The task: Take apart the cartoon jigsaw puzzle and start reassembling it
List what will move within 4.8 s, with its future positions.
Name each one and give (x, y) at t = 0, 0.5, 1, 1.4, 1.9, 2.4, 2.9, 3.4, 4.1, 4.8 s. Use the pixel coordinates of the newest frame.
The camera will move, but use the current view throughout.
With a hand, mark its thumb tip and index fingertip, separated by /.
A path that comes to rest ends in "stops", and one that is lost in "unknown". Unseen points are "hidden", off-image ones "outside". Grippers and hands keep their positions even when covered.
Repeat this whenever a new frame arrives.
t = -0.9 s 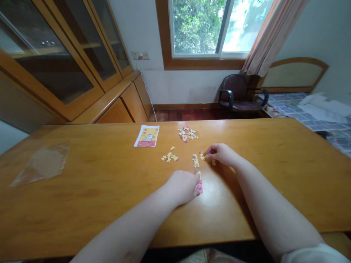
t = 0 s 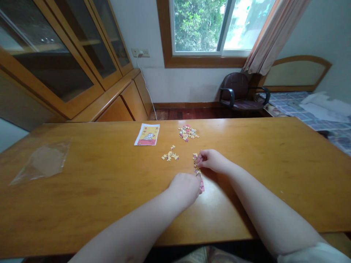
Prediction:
left hand: (201, 191)/(196, 181) (201, 191)/(196, 182) (202, 191)/(198, 182) (202, 191)/(197, 183) (202, 191)/(197, 184) (202, 192)/(197, 184) (202, 192)/(200, 173) (204, 190)/(199, 171) (173, 154)/(173, 153) (176, 158)/(178, 157)
right hand: (197, 167)/(198, 164) (199, 168)/(199, 165) (201, 167)/(200, 165) (200, 167)/(200, 165) (201, 167)/(201, 165) (200, 165)/(201, 164) (201, 158)/(196, 158) (202, 156)/(198, 156) (206, 147)/(204, 147) (206, 147)/(204, 147)

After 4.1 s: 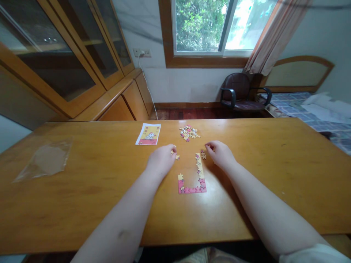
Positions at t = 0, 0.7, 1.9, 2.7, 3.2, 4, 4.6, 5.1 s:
yellow patterned puzzle piece: (203, 150) (204, 149) (192, 148) (181, 163) (181, 163) (180, 159) stops
left hand: (175, 153)/(174, 153) (177, 158)/(179, 156) (178, 155)/(178, 154) (176, 154)/(178, 151) (180, 164)/(179, 161) (177, 160)/(177, 158) (178, 158)/(177, 157) (178, 158)/(177, 153)
right hand: (207, 146)/(205, 147) (207, 147)/(205, 147) (194, 156)/(194, 148) (186, 170)/(184, 163) (185, 171)/(184, 162) (185, 173)/(183, 160) stops

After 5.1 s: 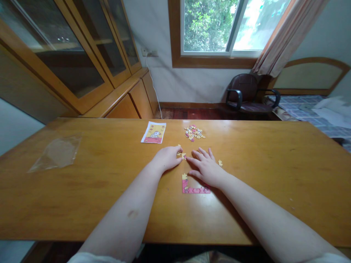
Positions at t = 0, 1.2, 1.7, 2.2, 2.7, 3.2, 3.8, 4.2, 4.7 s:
yellow edge puzzle piece: (220, 163) (220, 161) (210, 149) (206, 147) (202, 148) (188, 154) stops
right hand: (189, 173)/(187, 158) (222, 164)/(221, 161) (212, 147)/(211, 150) (209, 149)/(208, 148) (203, 151)/(204, 151) (191, 154)/(190, 154) (190, 155)/(188, 155) stops

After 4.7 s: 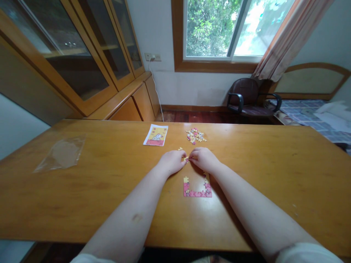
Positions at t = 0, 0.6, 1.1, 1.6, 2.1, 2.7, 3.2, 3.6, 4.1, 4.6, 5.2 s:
yellow edge puzzle piece: hidden hidden (210, 161) (209, 152) (205, 151) (194, 157) stops
right hand: (190, 159)/(189, 160) (199, 148)/(197, 149) (213, 163)/(210, 161) (210, 152)/(210, 152) (204, 152)/(205, 151) (197, 157)/(194, 156) (196, 157)/(194, 157) (194, 160)/(192, 159) (195, 159)/(193, 158) (195, 160)/(193, 161) (194, 160)/(193, 162)

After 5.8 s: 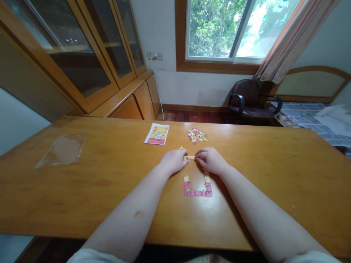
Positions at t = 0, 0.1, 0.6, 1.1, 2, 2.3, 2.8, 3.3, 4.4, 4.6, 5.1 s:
yellow edge puzzle piece: hidden hidden (177, 159) (177, 159) (176, 159) (177, 159) (190, 154) (194, 157) (194, 157) (194, 156) (199, 157)
left hand: (188, 160)/(187, 155) (188, 160)/(187, 156) (174, 148)/(174, 147) (175, 154)/(178, 152) (174, 153)/(173, 153) (174, 156)/(174, 154) (187, 154)/(188, 153) (194, 158)/(192, 156) (190, 166)/(192, 167) (190, 163)/(190, 162) (190, 159)/(190, 154)
right hand: (197, 159)/(195, 161) (197, 159)/(195, 161) (205, 149)/(204, 151) (204, 149)/(203, 152) (204, 149)/(202, 152) (203, 149)/(202, 152) (196, 158)/(195, 156) (195, 161)/(196, 161) (195, 167)/(195, 166) (196, 164)/(194, 162) (201, 159)/(200, 158)

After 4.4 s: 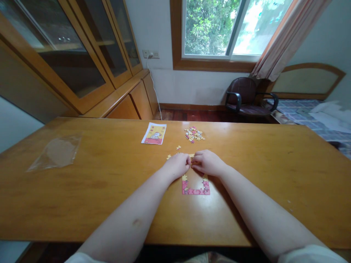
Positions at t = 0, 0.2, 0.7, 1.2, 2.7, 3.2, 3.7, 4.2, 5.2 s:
yellow edge puzzle piece: (191, 156) (192, 155) (196, 156) stops
left hand: (188, 166)/(189, 166) (188, 162)/(188, 161) (188, 158)/(188, 153) (188, 160)/(189, 158) (193, 162)/(197, 157) (194, 161)/(196, 157) (193, 161)/(196, 157) (191, 159)/(193, 156) (190, 161)/(193, 155)
right hand: (192, 166)/(193, 165) (194, 163)/(192, 161) (199, 158)/(197, 157) (201, 158)/(200, 156) (205, 154)/(204, 155) (202, 156)/(204, 155) (200, 155)/(204, 155) (207, 150)/(207, 153) (204, 156)/(205, 154)

